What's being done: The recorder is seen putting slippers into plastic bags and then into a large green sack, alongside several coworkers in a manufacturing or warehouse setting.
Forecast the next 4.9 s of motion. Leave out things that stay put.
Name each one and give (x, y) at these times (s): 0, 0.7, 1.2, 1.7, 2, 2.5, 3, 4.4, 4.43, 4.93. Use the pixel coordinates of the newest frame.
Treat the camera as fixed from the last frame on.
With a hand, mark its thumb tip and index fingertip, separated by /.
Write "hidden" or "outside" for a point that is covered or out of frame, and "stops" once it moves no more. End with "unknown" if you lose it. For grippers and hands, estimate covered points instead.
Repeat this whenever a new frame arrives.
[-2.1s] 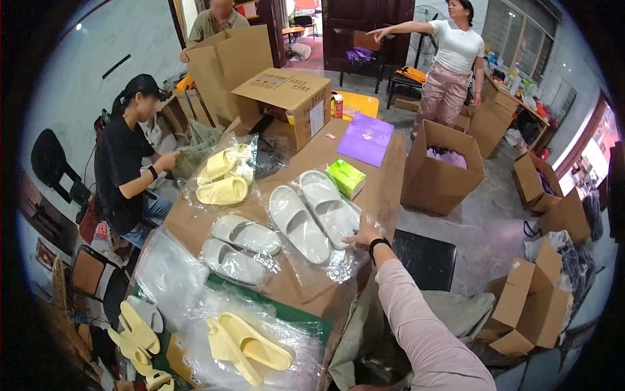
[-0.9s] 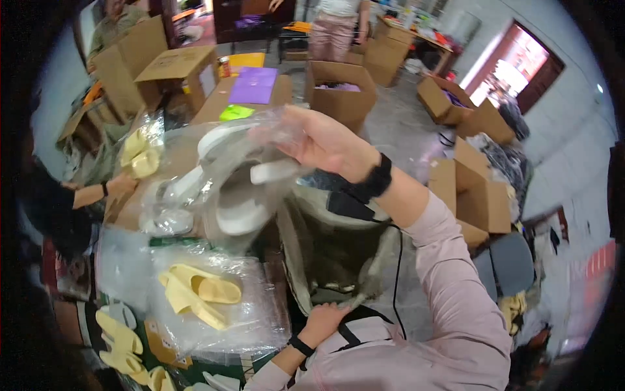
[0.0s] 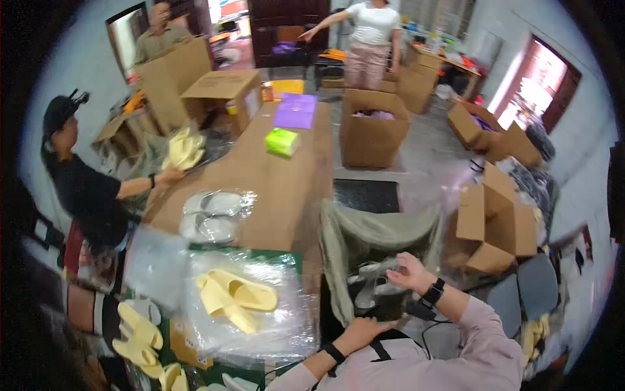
bagged pair of light gray slippers: (213, 216) (214, 224) (205, 211) (307, 250) (387, 285) (370, 297) hidden hidden hidden hidden
large green woven sack: (379, 259) (343, 244) (358, 251) (377, 266) (382, 275) (390, 263) (383, 260) (325, 268) stops
left hand: (376, 330)/(396, 321) (350, 310)/(351, 296) (351, 314)/(351, 305) (355, 325)/(356, 322) (354, 325)/(365, 317) (368, 327)/(381, 320) (361, 329)/(377, 313) (288, 327)/(263, 315) (290, 325)/(264, 313) (300, 334)/(285, 332)
right hand: (396, 256)/(392, 260) (234, 234)/(239, 238) (218, 187)/(216, 186) (347, 207)/(340, 214) (423, 242)/(421, 248) (360, 268)/(360, 274) (404, 306)/(406, 298) (231, 306)/(231, 290) (228, 307)/(228, 291) (232, 296)/(220, 275)

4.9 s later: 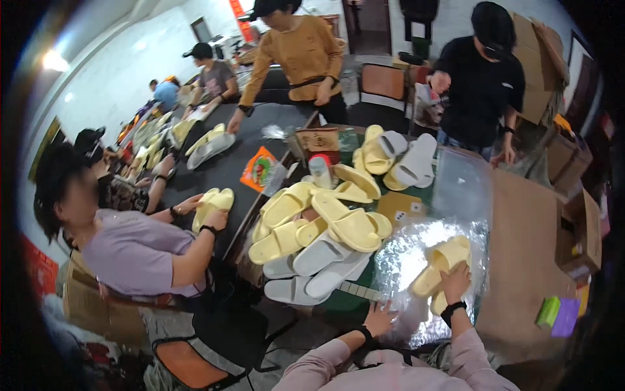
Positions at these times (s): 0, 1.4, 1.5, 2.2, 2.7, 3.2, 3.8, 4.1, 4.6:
yellow slipper: (449, 279) (434, 296) (442, 302) (434, 291) (428, 288) (459, 295) (430, 319) (424, 322) (439, 315)
yellow slipper: (436, 267) (407, 288) (401, 289) (409, 297) (402, 299) (441, 299) (420, 342) (413, 332) (427, 324)
left hand: (393, 325)/(397, 311) (405, 303)/(410, 294) (401, 300)/(404, 291) (400, 305)/(401, 303) (390, 329)/(397, 320) (392, 324)/(398, 316) (399, 307)/(401, 300) (402, 304)/(408, 298) (414, 295)/(419, 285)
right hand: (446, 271)/(466, 262) (448, 299)/(456, 287) (455, 301)/(466, 290) (418, 301)/(422, 301) (404, 301)/(409, 296) (453, 306)/(455, 296) (434, 344)/(428, 335) (433, 336)/(427, 336) (444, 332)/(440, 326)

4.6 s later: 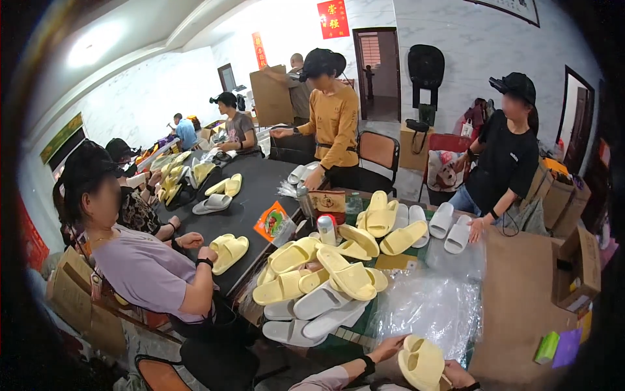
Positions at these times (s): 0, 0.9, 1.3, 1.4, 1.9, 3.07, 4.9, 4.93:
yellow slipper: (430, 360) (453, 350) (453, 327) (452, 333) hidden outside hidden hidden
yellow slipper: (417, 368) (424, 357) (427, 322) (429, 325) hidden outside hidden hidden
clear plastic bag: (425, 318) (439, 334) (442, 326) (447, 328) (451, 381) outside hidden hidden
left hand: (405, 342)/(411, 334) (412, 358)/(429, 350) (404, 362)/(416, 359) (401, 358)/(409, 355) (439, 321)/(438, 329) (395, 368)/(407, 360) (391, 367)/(400, 368) (391, 368)/(400, 368)
right hand: (434, 374)/(430, 369) (423, 365)/(426, 364) (429, 330)/(432, 331) (430, 325)/(432, 325) (425, 347)/(449, 344) unknown

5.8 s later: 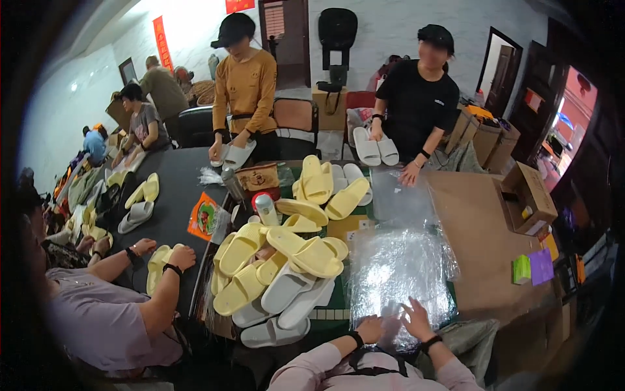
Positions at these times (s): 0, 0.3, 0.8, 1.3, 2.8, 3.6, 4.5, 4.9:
yellow slipper: (305, 252) (308, 250) (321, 245) (366, 259) (402, 287) (396, 286) (408, 293) (408, 291)
yellow slipper: (329, 249) (329, 249) (308, 260) (366, 267) (368, 282) (369, 284) (375, 296) (380, 294)
left hand: (380, 336)/(387, 328) (350, 273)/(342, 256) (339, 251)/(326, 248) (370, 268)/(371, 270) (368, 312)/(358, 298) (367, 312)/(351, 302) (381, 325)/(375, 320) (501, 354)/(508, 329)
right hand: (403, 319)/(404, 304) (383, 324)/(379, 314) (376, 327)/(372, 316) (376, 327)/(371, 319) (400, 311)/(405, 299) (397, 307)/(402, 301) (424, 299)/(427, 292) (388, 309)/(386, 295)

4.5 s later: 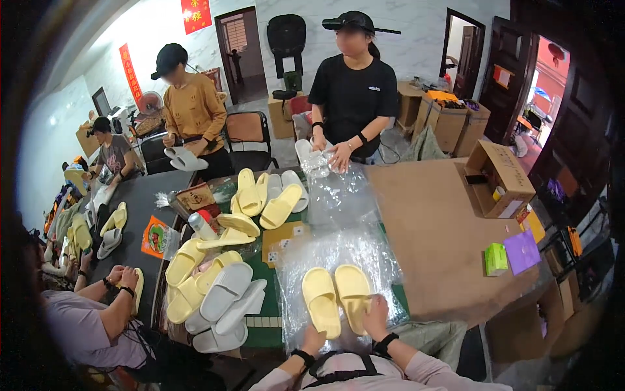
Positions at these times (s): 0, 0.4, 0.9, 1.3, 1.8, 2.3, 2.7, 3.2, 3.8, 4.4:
yellow slipper: (354, 298) (360, 296) (355, 295) (356, 296) (355, 298) (364, 301) (362, 298) (360, 298) (376, 309) (380, 312)
yellow slipper: (321, 302) (326, 300) (325, 300) (328, 300) (328, 304) (337, 306) (332, 297) (329, 303) (344, 309) (348, 311)
left hand: (329, 331)/(325, 326) outside/(306, 383) unknown
right hand: (369, 305)/(373, 297) (334, 315)/(333, 301) (335, 311)/(336, 295) (338, 310)/(338, 296) (337, 311)/(336, 300) (333, 289)/(334, 283) (313, 305)/(313, 301) (330, 308)/(335, 301) (355, 318)/(359, 316) (357, 320)/(360, 317)

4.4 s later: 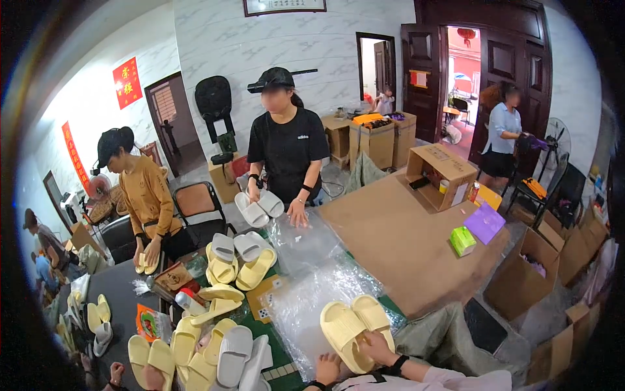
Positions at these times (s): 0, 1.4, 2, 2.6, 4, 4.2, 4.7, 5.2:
yellow slipper: (375, 326) (417, 307) (393, 319) (376, 323) (351, 338) (355, 343) (366, 324) (367, 315)
yellow slipper: (347, 336) (388, 318) (365, 332) (350, 338) (353, 359) (358, 367) (363, 354) (337, 330)
clear plastic bag: hidden (321, 311) (311, 313) (321, 314) (324, 309) (327, 309) (320, 309) (337, 313)
left hand: (340, 362)/(340, 355) (314, 339)/(314, 336) (343, 374)/(347, 358) (347, 374)/(339, 360) (315, 339)/(317, 335) (318, 338)/(318, 333) (325, 338)/(327, 331) (348, 343)/(352, 333)
right hand: (359, 340)/(360, 337) (402, 324)/(403, 320) (383, 330)/(381, 329) (363, 335)/(363, 334) (365, 352)/(357, 347) (362, 355)/(358, 355) (363, 349)/(362, 345) (357, 344)/(355, 333)

